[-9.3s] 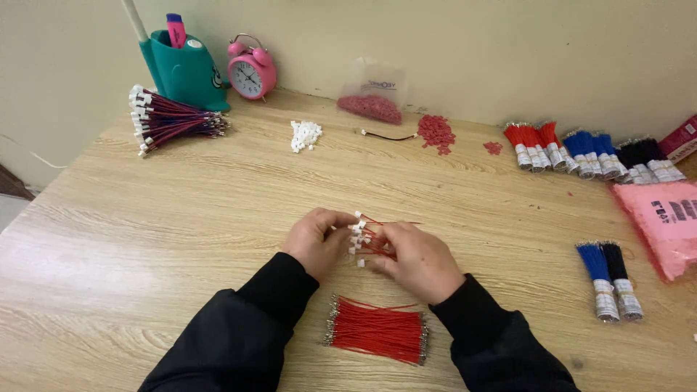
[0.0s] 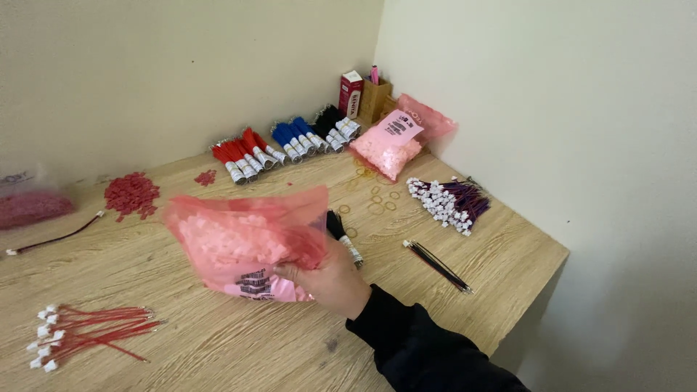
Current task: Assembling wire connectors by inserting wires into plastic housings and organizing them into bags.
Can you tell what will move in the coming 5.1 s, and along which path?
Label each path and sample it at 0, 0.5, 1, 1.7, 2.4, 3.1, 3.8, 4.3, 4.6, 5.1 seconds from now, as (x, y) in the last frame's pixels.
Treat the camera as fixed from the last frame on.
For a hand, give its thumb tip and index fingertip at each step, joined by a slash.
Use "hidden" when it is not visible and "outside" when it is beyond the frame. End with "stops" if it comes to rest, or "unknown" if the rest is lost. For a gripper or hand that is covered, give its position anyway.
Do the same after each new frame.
open pink bag of connectors: (251, 245) (268, 252) (267, 263) (250, 301) (241, 316) (264, 303) (242, 308) (150, 312) (83, 315) outside
right hand: (271, 272)/(279, 243) (276, 277)/(279, 235) (310, 232)/(302, 231) (287, 218)/(267, 212) (262, 338)/(233, 314) (313, 273)/(309, 233) (307, 277)/(303, 247) (287, 299)/(285, 275) (170, 382)/(101, 357) outside

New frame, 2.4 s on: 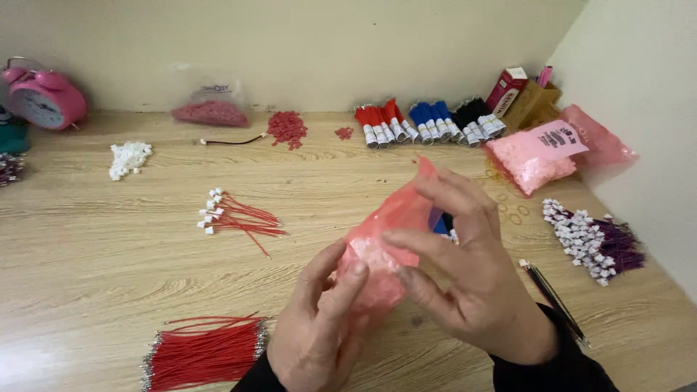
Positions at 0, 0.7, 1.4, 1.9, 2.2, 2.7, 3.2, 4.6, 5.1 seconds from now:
open pink bag of connectors: (387, 245) (389, 248) (379, 241) (317, 211) (277, 192) (48, 215) (77, 214) (86, 212) (73, 221)
left hand: (361, 312)/(357, 265) (381, 324)/(361, 313) (343, 282)/(349, 282) unknown
right hand: (405, 269)/(388, 238) (439, 242)/(444, 205) (422, 246)/(423, 220) (408, 255)/(404, 236) (318, 271)/(271, 231) (120, 262)/(113, 237) (99, 249)/(114, 216) (81, 251)/(85, 220) (90, 257)/(95, 212)

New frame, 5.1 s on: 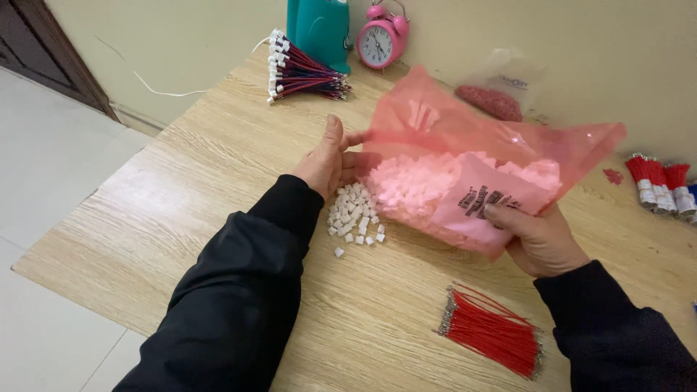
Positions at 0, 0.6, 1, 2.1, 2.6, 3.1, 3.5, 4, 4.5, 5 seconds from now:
open pink bag of connectors: (468, 169) (473, 171) (474, 170) (467, 162) (471, 176) (443, 175) (474, 165) (467, 163) (492, 153) (544, 138)
left hand: (331, 117)/(374, 134) (328, 120)/(378, 139) (330, 121)/(378, 139) (375, 156)/(375, 153) unknown
right hand: (482, 207)/(491, 171) (493, 208)/(500, 168) (490, 206)/(500, 166) (485, 196)/(500, 169) (490, 184)/(488, 166) (482, 185)/(489, 163) (503, 187)/(513, 168) (503, 176)/(516, 158) (527, 174)/(523, 164) (580, 180)/(557, 172)

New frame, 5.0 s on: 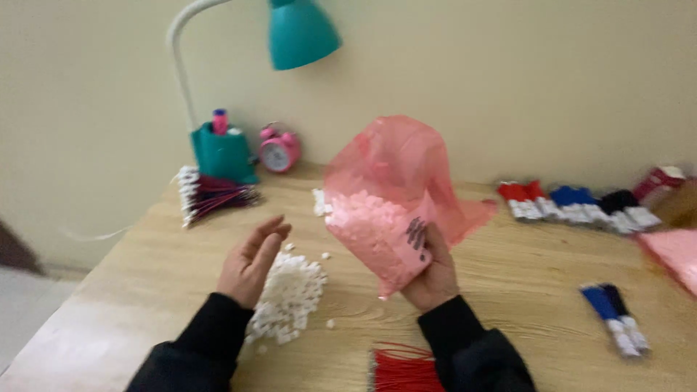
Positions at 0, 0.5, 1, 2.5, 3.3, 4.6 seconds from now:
open pink bag of connectors: (394, 205) (440, 183) hidden (537, 251) (543, 255) (537, 256)
sealed pink bag of connectors: (677, 255) (677, 255) outside outside outside outside
left hand: (277, 238)/(284, 218) (431, 152)/(425, 137) unknown
right hand: (428, 228)/(413, 227) (465, 217)/(438, 207) outside outside outside outside

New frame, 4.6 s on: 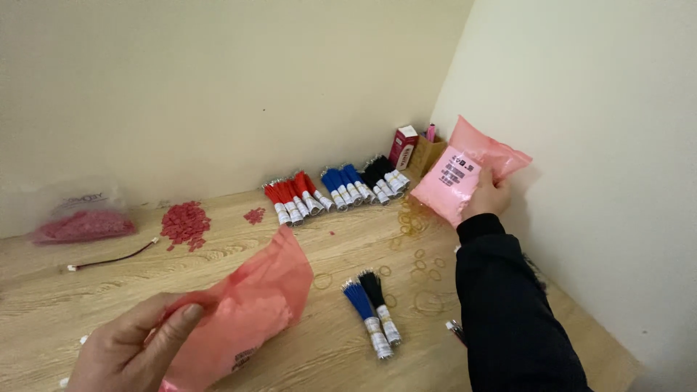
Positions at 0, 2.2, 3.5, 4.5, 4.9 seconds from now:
left hand: (195, 313)/(211, 302) outside outside outside outside
right hand: (486, 166)/(485, 175) (311, 354)/(303, 339) outside outside outside

